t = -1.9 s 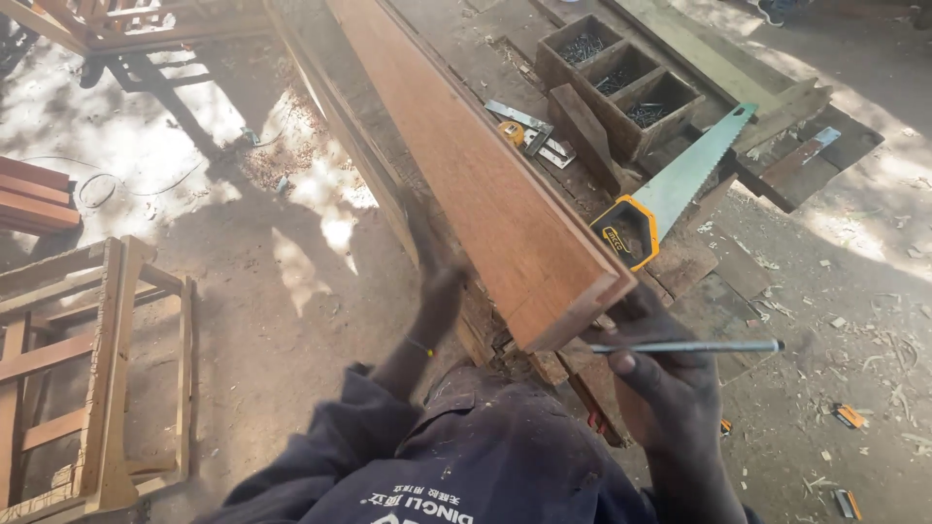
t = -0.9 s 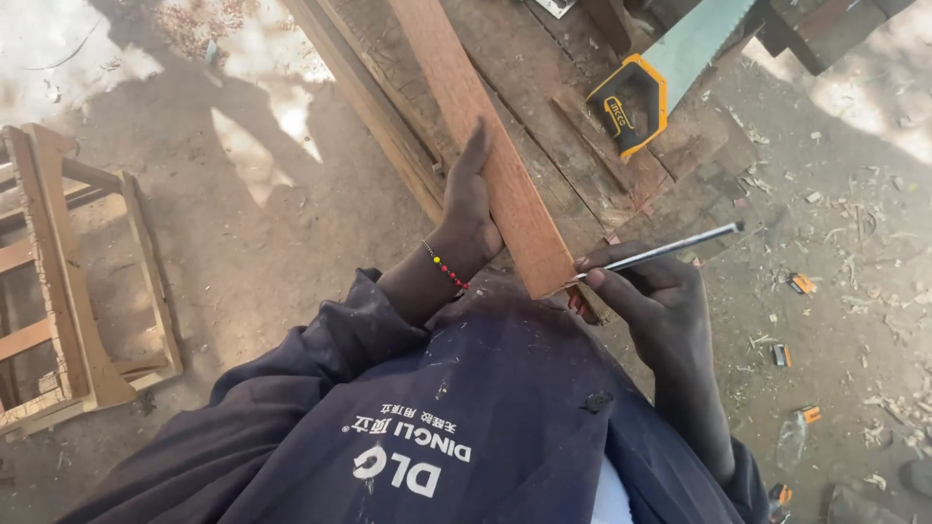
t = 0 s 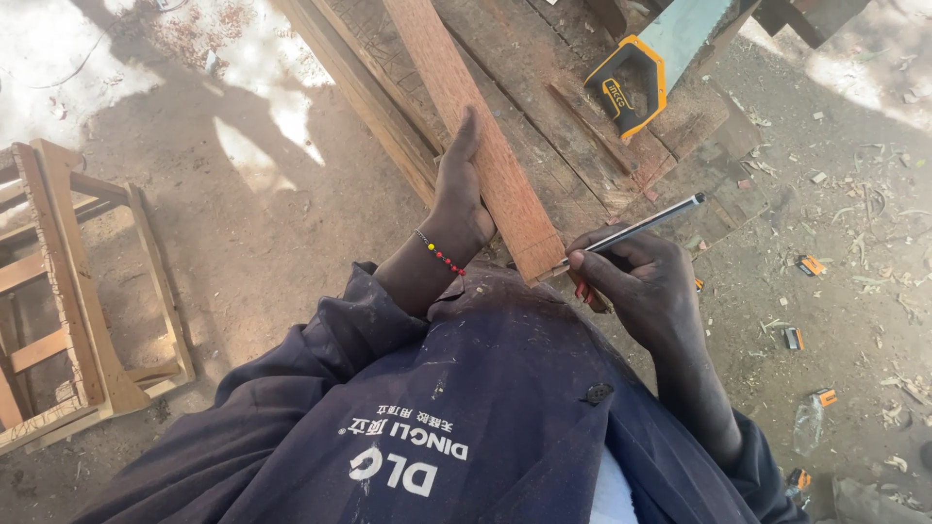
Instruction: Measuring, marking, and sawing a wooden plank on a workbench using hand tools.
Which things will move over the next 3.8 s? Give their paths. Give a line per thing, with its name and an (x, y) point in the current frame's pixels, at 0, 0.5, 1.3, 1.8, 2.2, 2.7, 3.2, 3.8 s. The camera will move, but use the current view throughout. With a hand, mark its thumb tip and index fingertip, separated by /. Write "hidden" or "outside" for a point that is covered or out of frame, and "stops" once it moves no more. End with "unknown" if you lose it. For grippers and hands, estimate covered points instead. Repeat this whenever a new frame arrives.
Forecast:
long reddish wooden plank: (463, 105) (459, 108) (472, 116) (475, 113) (473, 100) (467, 10) outside outside
striped pencil: (629, 231) (627, 241) (618, 239) (604, 208) (666, 258) (626, 244) (632, 229) (605, 227)
left hand: (480, 106)/(487, 124) (474, 105)/(483, 125) (479, 110)/(505, 123) (484, 110)/(510, 121) (493, 107)/(505, 121) (489, 144)/(524, 153) (499, 81)/(458, 85) (443, 51)/(382, 36)
right hand: (572, 255)/(573, 254) (567, 266)/(570, 261) (565, 261)/(569, 257) (554, 223)/(559, 229) (617, 269)/(620, 261) (588, 227)/(586, 225) (614, 221)/(634, 180) (558, 235)/(600, 213)

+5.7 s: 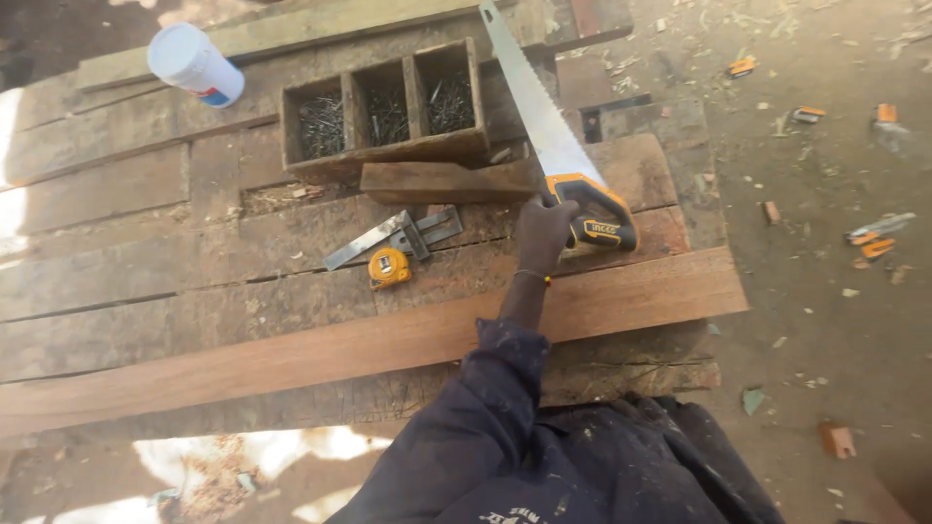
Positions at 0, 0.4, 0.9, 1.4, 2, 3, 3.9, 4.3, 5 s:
long reddish wooden plank: (364, 346) (364, 346) (393, 362) (452, 349) stops
hand saw with yellow and black handle: (559, 146) (702, 178) (884, 227) (800, 352) (785, 369) (795, 402) (782, 356) (774, 326) (736, 259)
left hand: (573, 216)/(562, 218) (685, 253)/(666, 276) (694, 330)/(687, 283) (694, 258)/(692, 268) (719, 255)/(702, 285) (719, 252)/(701, 285) (705, 345)/(672, 271) (711, 345)/(676, 272) (690, 325)/(663, 257)
right hand: (841, 483)/(806, 408) (682, 321)/(711, 247) (842, 372)/(856, 383) (867, 514)/outside outside outside outside (859, 499)/outside (805, 407)/(821, 429)

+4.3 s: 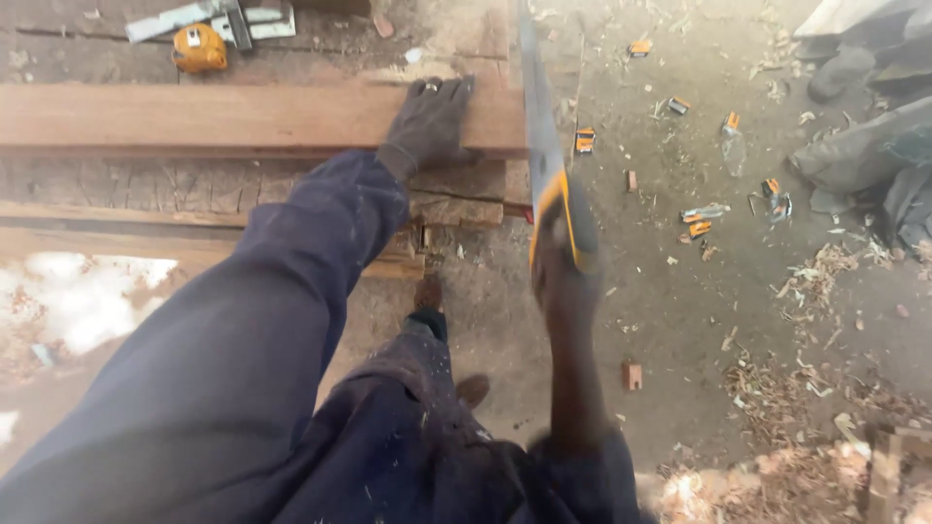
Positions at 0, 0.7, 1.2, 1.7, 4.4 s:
hand saw with yellow and black handle: (546, 153) (535, 106) (539, 93) (535, 128) (531, 237)
right hand: (544, 251)/(546, 278) (536, 197)/(543, 214) (541, 156)/(554, 204) (558, 240)/(540, 224) (526, 357)/(524, 378)

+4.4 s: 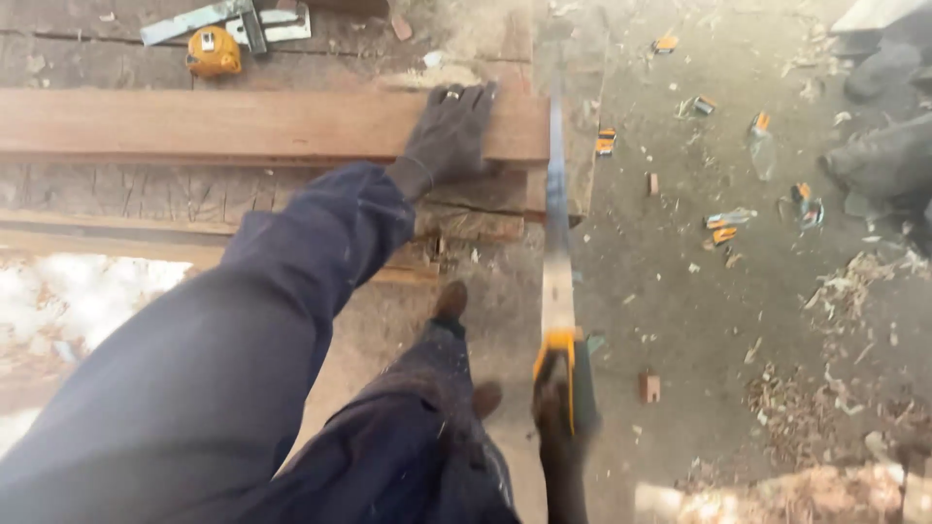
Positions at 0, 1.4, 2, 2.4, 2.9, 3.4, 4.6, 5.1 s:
long reddish wooden plank: (259, 125) (259, 125) (259, 125) (259, 125) (259, 125) (138, 108) (230, 132) (230, 132)
hand saw with yellow and black handle: (558, 262) (564, 119) (564, 119) (560, 165) (563, 233) outside outside outside
dark tapered wooden block: (347, 7) (347, 7) (347, 7) (347, 7) (347, 7) (347, 7) outside (782, 165)
flat slotted metal plane blade: (271, 25) (271, 25) (271, 25) (271, 25) (271, 25) (271, 25) outside (620, 24)
left hand: (501, 176)/(495, 98) (501, 177)/(495, 97) (501, 175)/(496, 95) (507, 178)/(499, 96) (497, 178)/(494, 102) (503, 184)/(489, 120) outside (583, 61)/(564, 61)
right hand: (549, 389)/(547, 411) (560, 219)/(560, 235) (555, 226)/(549, 249) (549, 276)/(554, 289) (555, 343)/(559, 361) (465, 17)/outside (562, 126)/(570, 111) (684, 275)/(708, 252)

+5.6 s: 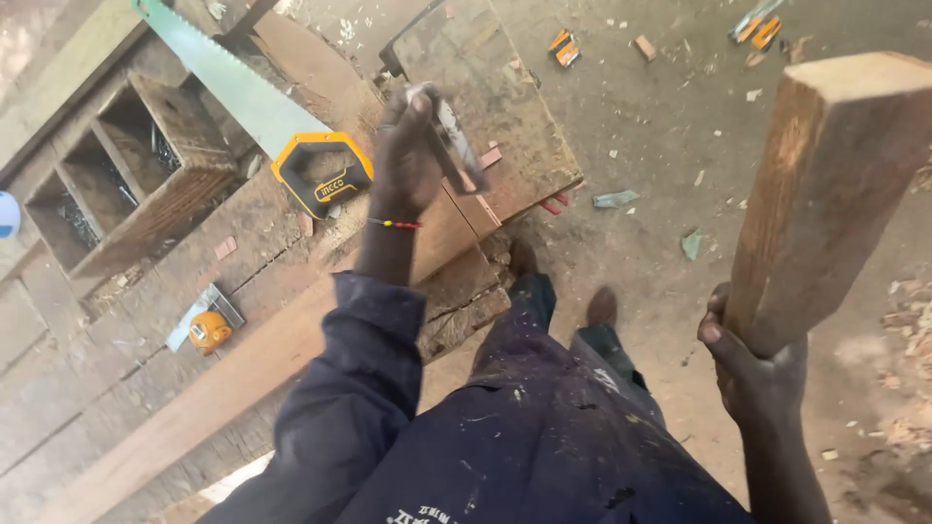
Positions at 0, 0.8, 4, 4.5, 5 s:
dark tapered wooden block: (815, 204) (698, 238) (732, 300) (714, 257) (693, 207)
flat slotted metal plane blade: (449, 141) (534, 110) (514, 135) (520, 148) (405, 116)
left hand: (439, 106)/(438, 112) (530, 122)/(525, 134) (523, 140)/(532, 144) (532, 153)/(554, 155) (434, 142)/(443, 130)
right hand: (700, 326)/(721, 303) (649, 316)/(693, 280) (740, 288)/(720, 292) (760, 291)/(755, 297) (699, 253)/(670, 266)

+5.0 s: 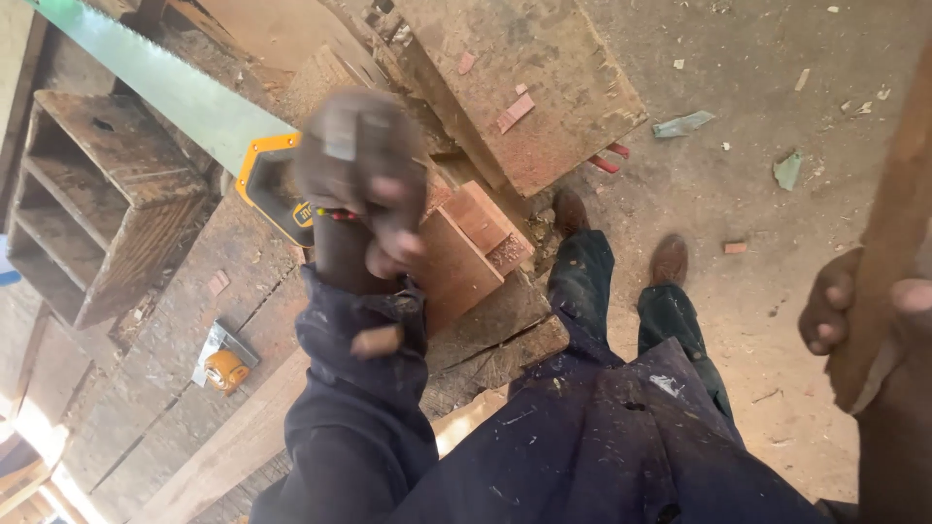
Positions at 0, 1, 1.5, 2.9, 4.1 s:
dark tapered wooden block: (900, 218) hidden hidden (826, 202) (792, 227)
flat slotted metal plane blade: (347, 160) (516, 181) (514, 181) (451, 183) (492, 155)
left hand: (422, 166)/(432, 144) (527, 193)/(560, 170) (531, 193)/(561, 170) (461, 169)/(485, 170) (511, 147)/(534, 129)

